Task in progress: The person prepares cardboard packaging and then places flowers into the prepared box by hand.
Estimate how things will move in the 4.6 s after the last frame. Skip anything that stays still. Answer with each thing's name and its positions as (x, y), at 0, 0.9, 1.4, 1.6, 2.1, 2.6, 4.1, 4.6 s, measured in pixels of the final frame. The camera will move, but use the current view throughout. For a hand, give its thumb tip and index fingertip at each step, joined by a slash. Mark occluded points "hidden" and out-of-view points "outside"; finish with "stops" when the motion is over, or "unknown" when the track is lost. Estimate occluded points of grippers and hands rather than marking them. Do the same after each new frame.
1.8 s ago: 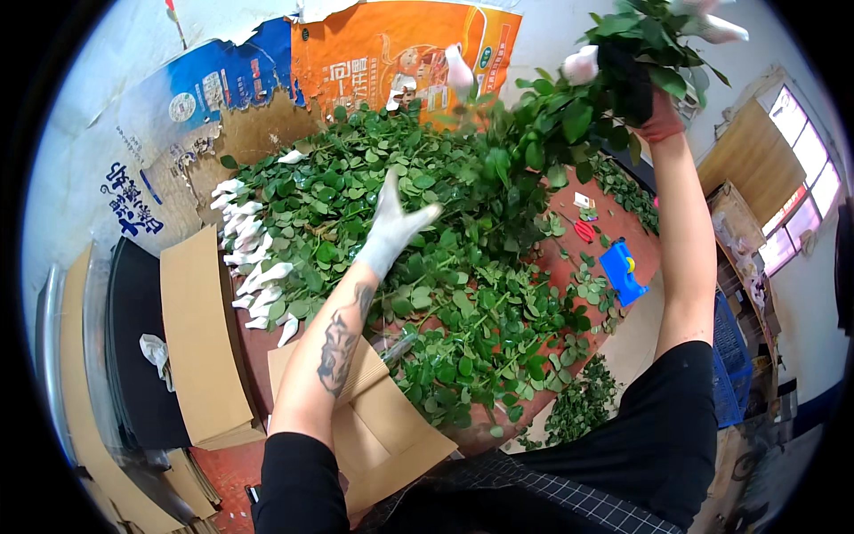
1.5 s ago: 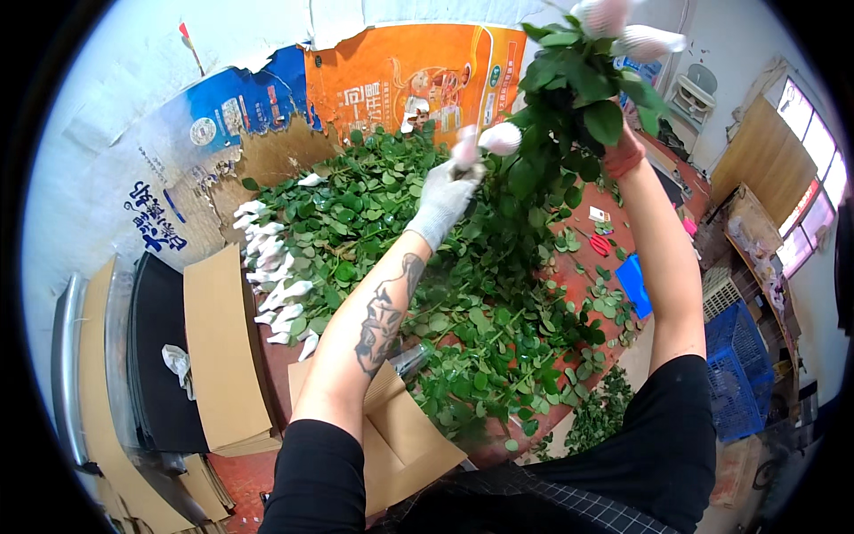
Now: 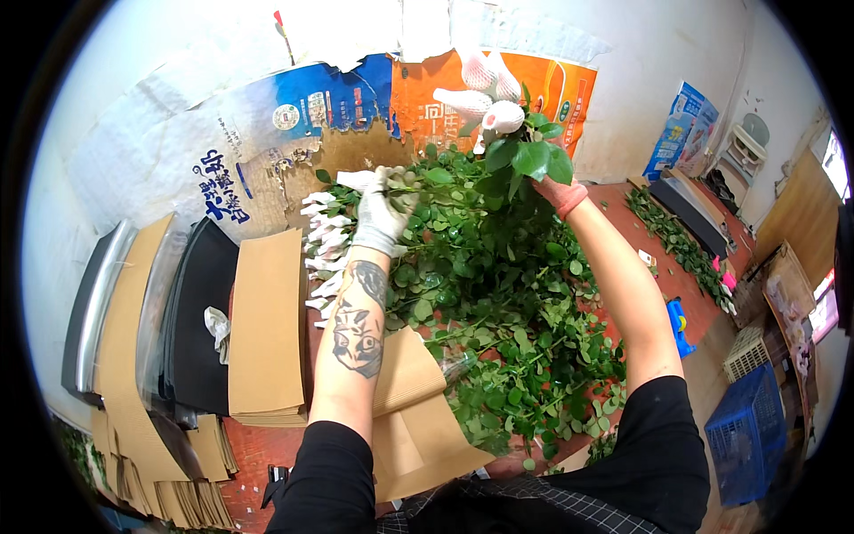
bunch of pink roses: (514, 167) (534, 191) (640, 179) (678, 161) (706, 159) (707, 176) (754, 135) (685, 111)
single rose with netted bud: (400, 186) (429, 254) (420, 281) (421, 281) (437, 298) (437, 298) (322, 282) (299, 310)
left hand: (381, 167)/(389, 170) (482, 259)/(473, 212) (427, 269)/(430, 268) (422, 277)/(426, 278) (503, 285)/(488, 249) (504, 304)/(512, 276) (365, 281)/(362, 244) (525, 250)/(507, 206)
right hand: (517, 150)/(511, 134) (523, 162)/(518, 142) (698, 132)/(690, 122) (746, 126)/(743, 117) (757, 124)/(760, 117) (791, 134)/(794, 128) unknown

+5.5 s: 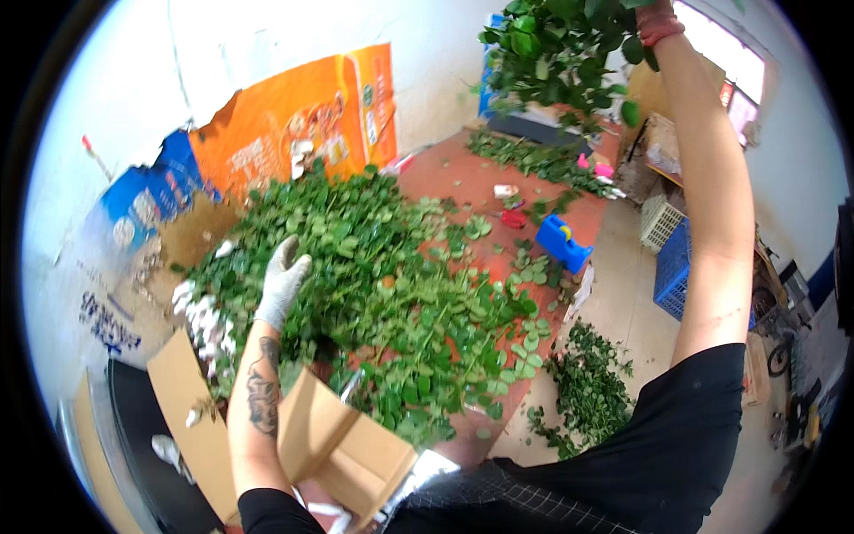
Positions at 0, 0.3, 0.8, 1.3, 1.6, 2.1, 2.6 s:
bunch of pink roses: (560, 53) (453, 207) (404, 428) (387, 438) (376, 443) (388, 434) (410, 416)
left hand: (309, 258)/(297, 236) (271, 468)/(285, 439) (297, 506)/(310, 484) (335, 503)/(312, 489) (342, 487)/(321, 470) (359, 485)/(345, 464) (351, 483)/(346, 466)
right hand: (618, 6)/outside (442, 198)/(406, 177) (409, 434)/(401, 433) (399, 426)/(374, 417) (415, 415)/(383, 417) (417, 417)/(389, 405) (429, 404)/(411, 399)

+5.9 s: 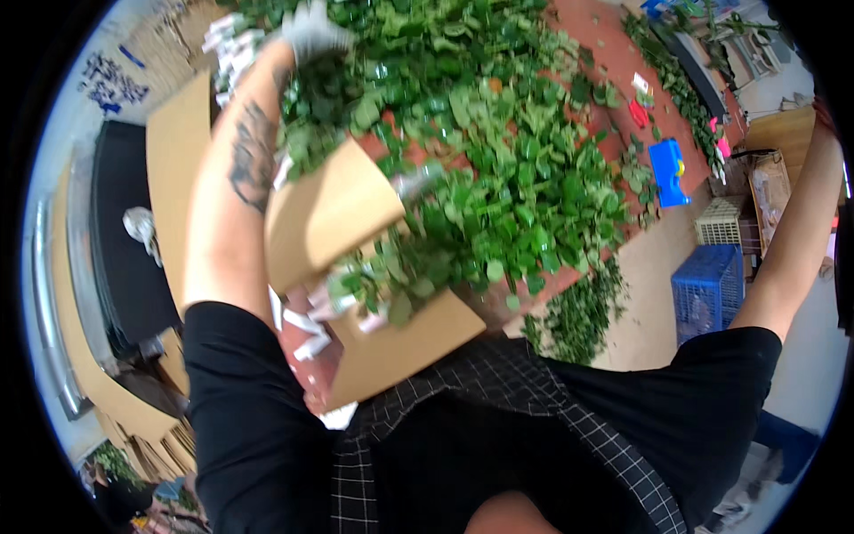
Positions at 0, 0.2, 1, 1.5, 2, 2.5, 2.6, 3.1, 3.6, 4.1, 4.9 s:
bunch of pink roses: (447, 247) (447, 247) (411, 257) (424, 249) (414, 255) (414, 269) (402, 270) (442, 246) (431, 239) (553, 224) (549, 248)
left hand: (348, 34)/outside (346, 90)/(346, 64) (346, 279)/(334, 267) (365, 289)/(359, 276) (370, 331)/(364, 314) (367, 330)/(364, 312) (367, 329)/(365, 312) (365, 329)/(365, 316) (389, 313)/(388, 280) (394, 296)/(403, 266) (390, 321)/(384, 313)

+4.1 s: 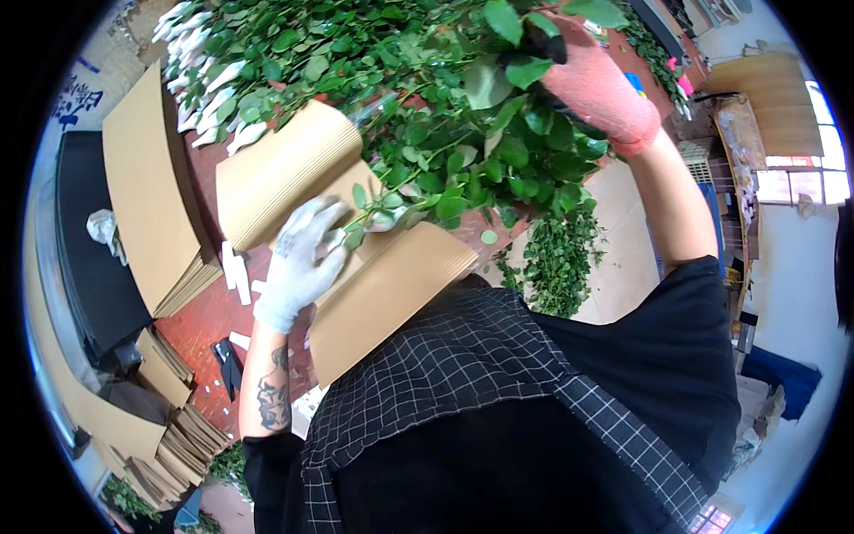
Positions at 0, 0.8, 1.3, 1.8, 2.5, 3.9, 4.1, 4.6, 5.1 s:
bunch of pink roses: (500, 133) (503, 153) (537, 130) (636, 152) (635, 195) (409, 183) (376, 198) (363, 199) (365, 202)
left hand: (347, 246)/(351, 211) (349, 273)/(342, 267) (356, 273)/(351, 263) (459, 150)/(453, 138) (382, 169)/(385, 158) (318, 282)/(314, 263) (326, 295)/(318, 276) (317, 295)/(309, 274) (311, 261)/(301, 234)
right hand: (538, 61)/(532, 32) (534, 40)/outside (610, 29)/(604, 18) (687, 70)/(681, 45) (725, 193)/(726, 181) (423, 138)/(401, 134) (397, 167)/(368, 160) (392, 167)/(361, 157) (399, 185)/(358, 171)

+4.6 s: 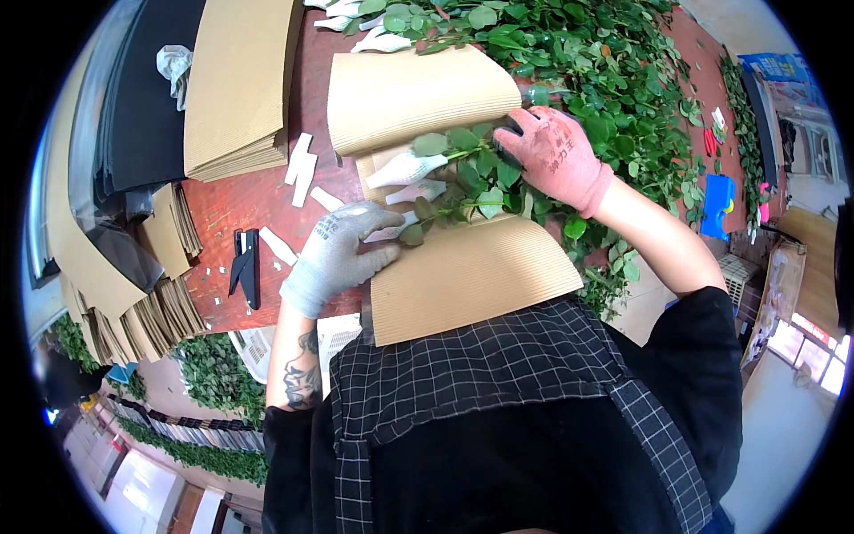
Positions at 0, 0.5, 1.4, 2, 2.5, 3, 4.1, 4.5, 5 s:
bunch of pink roses: (494, 174) (492, 176) (539, 158) (523, 183) (491, 181) (484, 175) (496, 176) (480, 175) (479, 174)
white mesh bud sleeve: hidden hidden hidden hidden (423, 224) (414, 211) (345, 237) (325, 238) (325, 238)
white mesh bud sleeve: hidden hidden hidden hidden hidden (379, 198) (373, 201) (373, 201) (384, 221)
left hand: (393, 240)/(394, 213) (404, 203)/(411, 172) (405, 176)/(419, 153) (420, 222)/(438, 181) (421, 194)/(433, 155) (368, 218)/(363, 194) (327, 245)/(321, 239) (412, 250)/(419, 243) (412, 253)/(416, 246)
right hand: (524, 157)/(503, 130) (519, 175)/(491, 141) (603, 132)/(582, 96) unknown

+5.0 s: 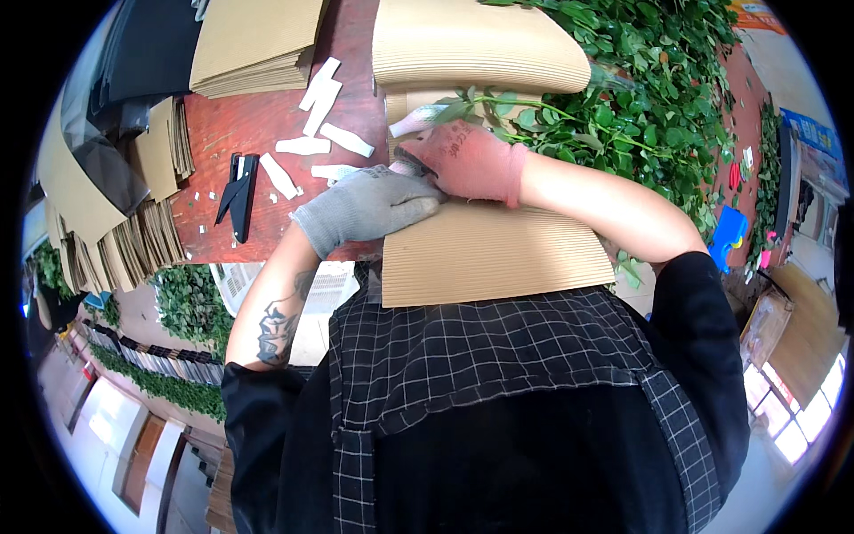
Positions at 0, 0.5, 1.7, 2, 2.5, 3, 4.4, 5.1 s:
bunch of pink roses: (520, 140) (533, 142) (532, 149) (522, 145) (542, 146) (527, 149) (532, 141) (518, 148)
white mesh bud sleeve: (404, 166) (421, 160) (312, 146) (303, 150) (303, 150) (303, 150) (303, 150) hidden
white mesh bud sleeve: (419, 120) (419, 120) (419, 120) (419, 120) (419, 120) (455, 115) (413, 123) (357, 132)
left hand: (433, 207)/(435, 199) (432, 205)/(435, 199) (303, 165)/(311, 151) (422, 201)/(445, 199) (436, 188)/(443, 161) (437, 191)/(441, 174) (422, 166)/(429, 151) (330, 143)/(336, 121)
right hand: (436, 172)/(414, 153) (476, 169)/(457, 145) (473, 164)/(448, 139) (477, 169)/(457, 140) (497, 165)/(475, 135) (536, 131)/(527, 113) (474, 147)/(467, 133) (468, 141)/(457, 128)

